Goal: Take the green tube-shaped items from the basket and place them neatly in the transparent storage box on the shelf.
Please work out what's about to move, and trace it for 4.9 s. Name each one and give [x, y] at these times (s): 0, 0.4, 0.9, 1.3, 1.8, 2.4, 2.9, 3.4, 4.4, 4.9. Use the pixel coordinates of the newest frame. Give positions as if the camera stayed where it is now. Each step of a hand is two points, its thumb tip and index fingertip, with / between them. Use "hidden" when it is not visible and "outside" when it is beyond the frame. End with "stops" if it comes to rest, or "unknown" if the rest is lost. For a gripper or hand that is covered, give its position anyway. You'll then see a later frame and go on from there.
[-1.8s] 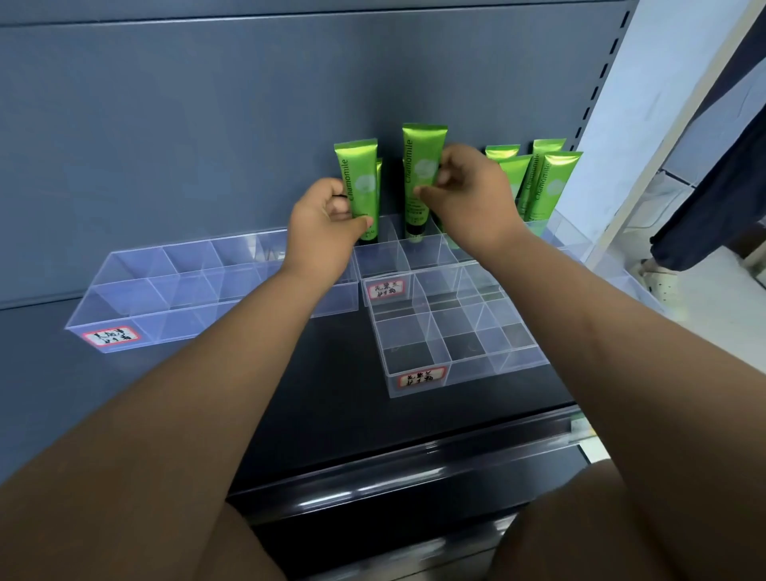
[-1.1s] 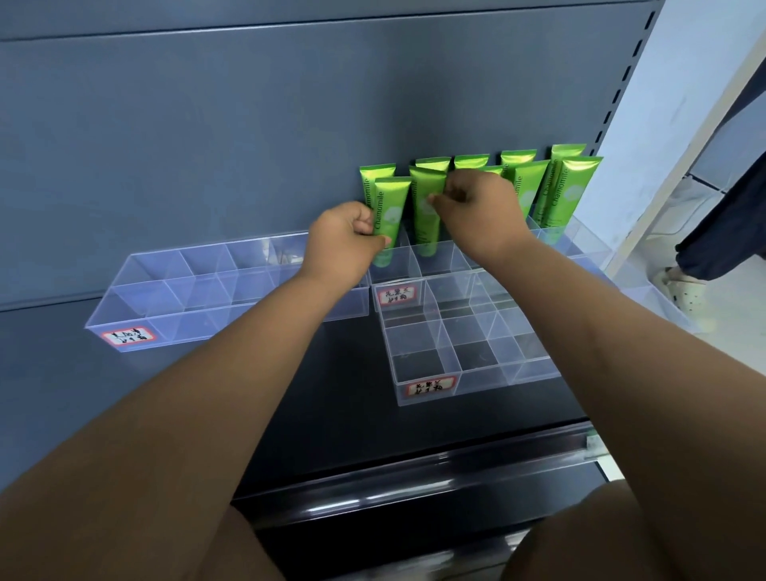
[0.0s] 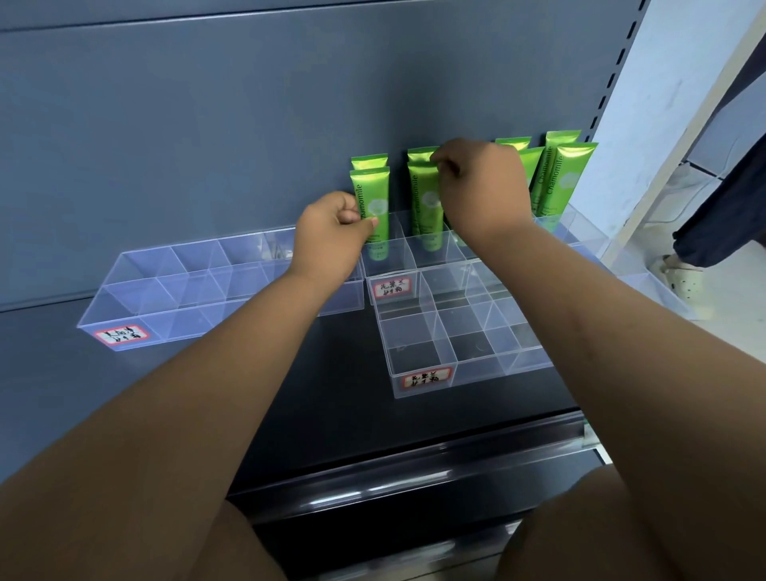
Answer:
left hand: [372, 220]/[355, 228] [373, 219]/[359, 222] [374, 219]/[358, 223] [374, 219]/[357, 226] [374, 220]/[357, 225] [357, 187]/[333, 178] outside unknown
right hand: [454, 164]/[434, 161] [457, 166]/[437, 154] [463, 164]/[439, 152] [461, 163]/[435, 154] [453, 159]/[436, 152] [413, 150]/[426, 145] outside/[5, 237] unknown

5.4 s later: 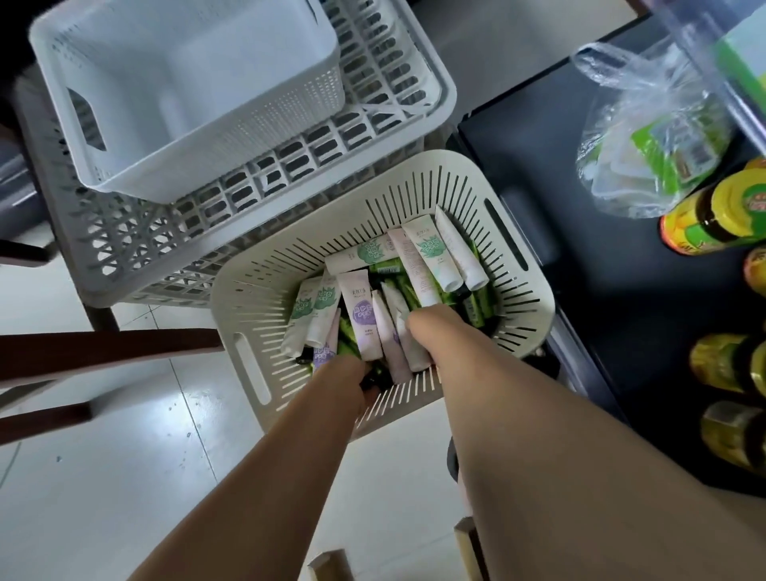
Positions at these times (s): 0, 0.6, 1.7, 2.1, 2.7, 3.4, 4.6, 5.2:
green tube with black cap: hidden [326, 277] [207, 317] hidden hidden hidden hidden hidden
left hand: [370, 370]/[372, 365] [346, 333]/[341, 316] [317, 296]/[310, 287] unknown
right hand: [418, 324]/[422, 328] [416, 332]/[425, 334] [376, 235]/[395, 184] unknown

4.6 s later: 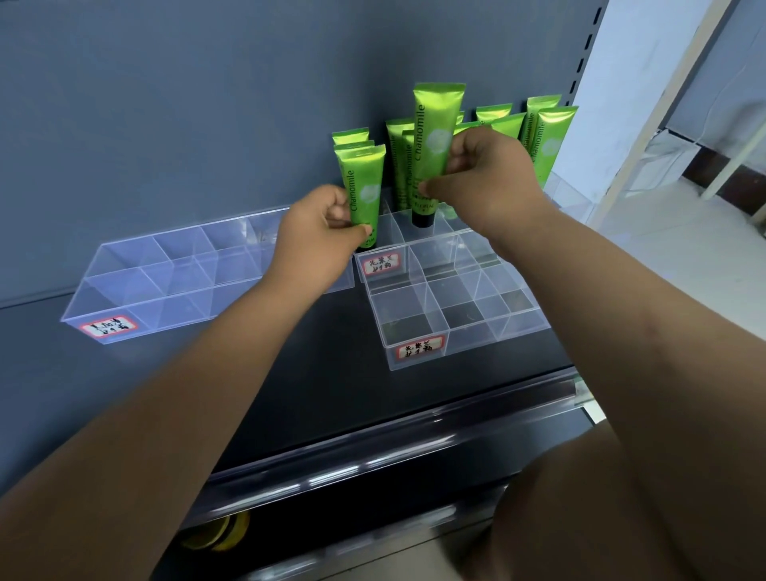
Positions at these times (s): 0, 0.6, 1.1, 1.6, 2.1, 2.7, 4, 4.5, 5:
green tube with black cap: [432, 152] [416, 185] [412, 192] [416, 190] [419, 191] [425, 188] stops
left hand: [367, 230]/[354, 218] [370, 237]/[367, 226] [365, 235]/[360, 221] [358, 228]/[344, 227] [362, 225]/[346, 230] [359, 226]/[346, 226] [359, 219]/[348, 212] [299, 223]/[260, 217] outside
right hand: [420, 190]/[452, 173] [422, 220]/[444, 207] [424, 222]/[438, 213] [423, 218]/[440, 212] [426, 217]/[441, 210] [440, 209]/[447, 208] [439, 209]/[454, 214] [313, 226]/[342, 226] outside

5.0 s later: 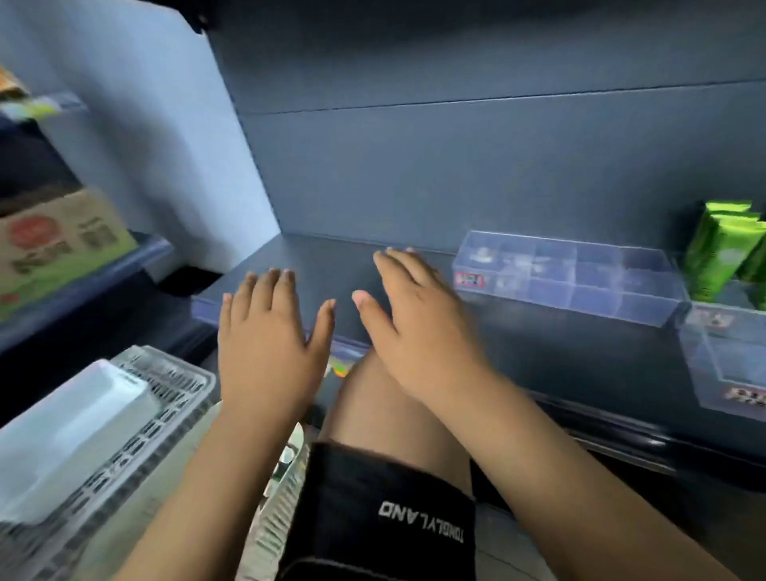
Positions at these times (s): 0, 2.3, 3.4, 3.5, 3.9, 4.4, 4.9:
green tube with black cap: hidden hidden [110, 340] [129, 312] [354, 230] [723, 251] outside
green tube with black cap: hidden hidden [158, 322] [184, 296] [396, 228] [757, 275] outside
left hand: [325, 304]/[284, 280] [219, 570]/outside [138, 371]/[141, 353] [155, 345]/[162, 328] [362, 275]/[366, 253] [714, 302]/[729, 282] outside
right hand: [362, 289]/[382, 255] [228, 547]/[227, 538] [175, 361]/[157, 352] [193, 337]/[177, 325] [384, 278]/[392, 252] outside/[747, 275] outside

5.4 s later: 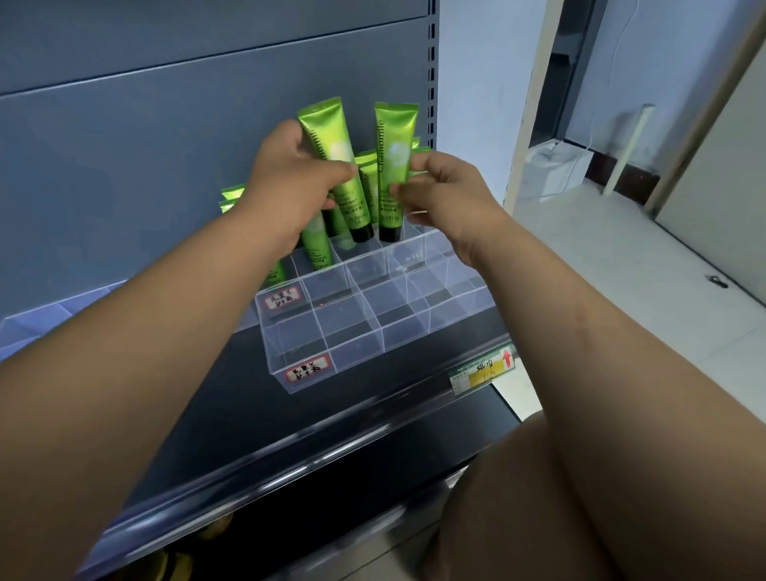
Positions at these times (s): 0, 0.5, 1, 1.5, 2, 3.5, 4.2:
green tube with black cap: [339, 169] [357, 181] [352, 202] [349, 215] [349, 218] [348, 215] [309, 228]
green tube with black cap: [394, 170] [387, 174] [383, 179] [384, 201] [382, 206] [385, 205] [351, 217]
left hand: [356, 163]/[332, 145] [365, 159]/[342, 158] [361, 187]/[346, 164] [356, 201]/[340, 176] [358, 206]/[341, 183] [339, 189]/[331, 170] [64, 306]/[3, 275]
right hand: [393, 196]/[391, 175] [391, 191]/[391, 181] [384, 191]/[381, 180] [390, 216]/[405, 208] [391, 219]/[405, 217] [406, 217]/[415, 201] [143, 305]/[172, 247]

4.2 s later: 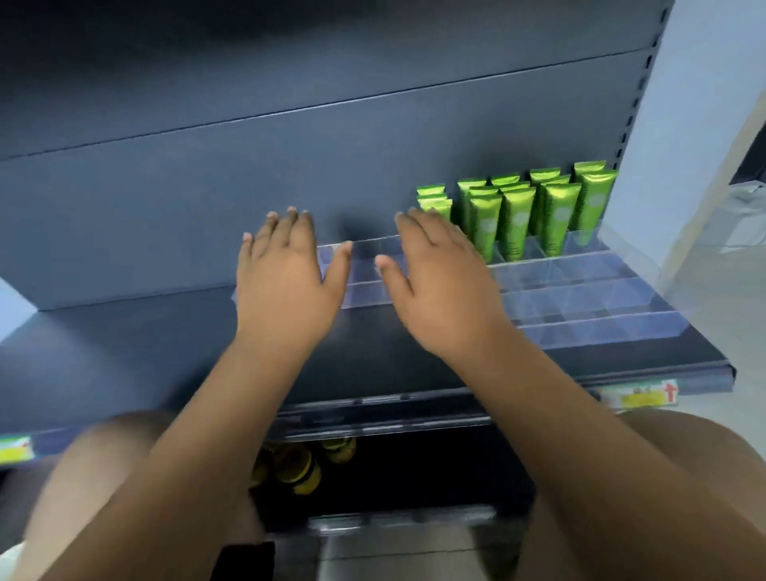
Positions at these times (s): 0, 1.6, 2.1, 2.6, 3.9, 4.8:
green tube with black cap: hidden hidden hidden hidden outside [454, 246]
green tube with black cap: hidden hidden hidden hidden outside [500, 251]
left hand: [343, 246]/[304, 222] outside unknown
right hand: [387, 256]/[404, 221] outside outside outside outside [485, 214]/[501, 238]

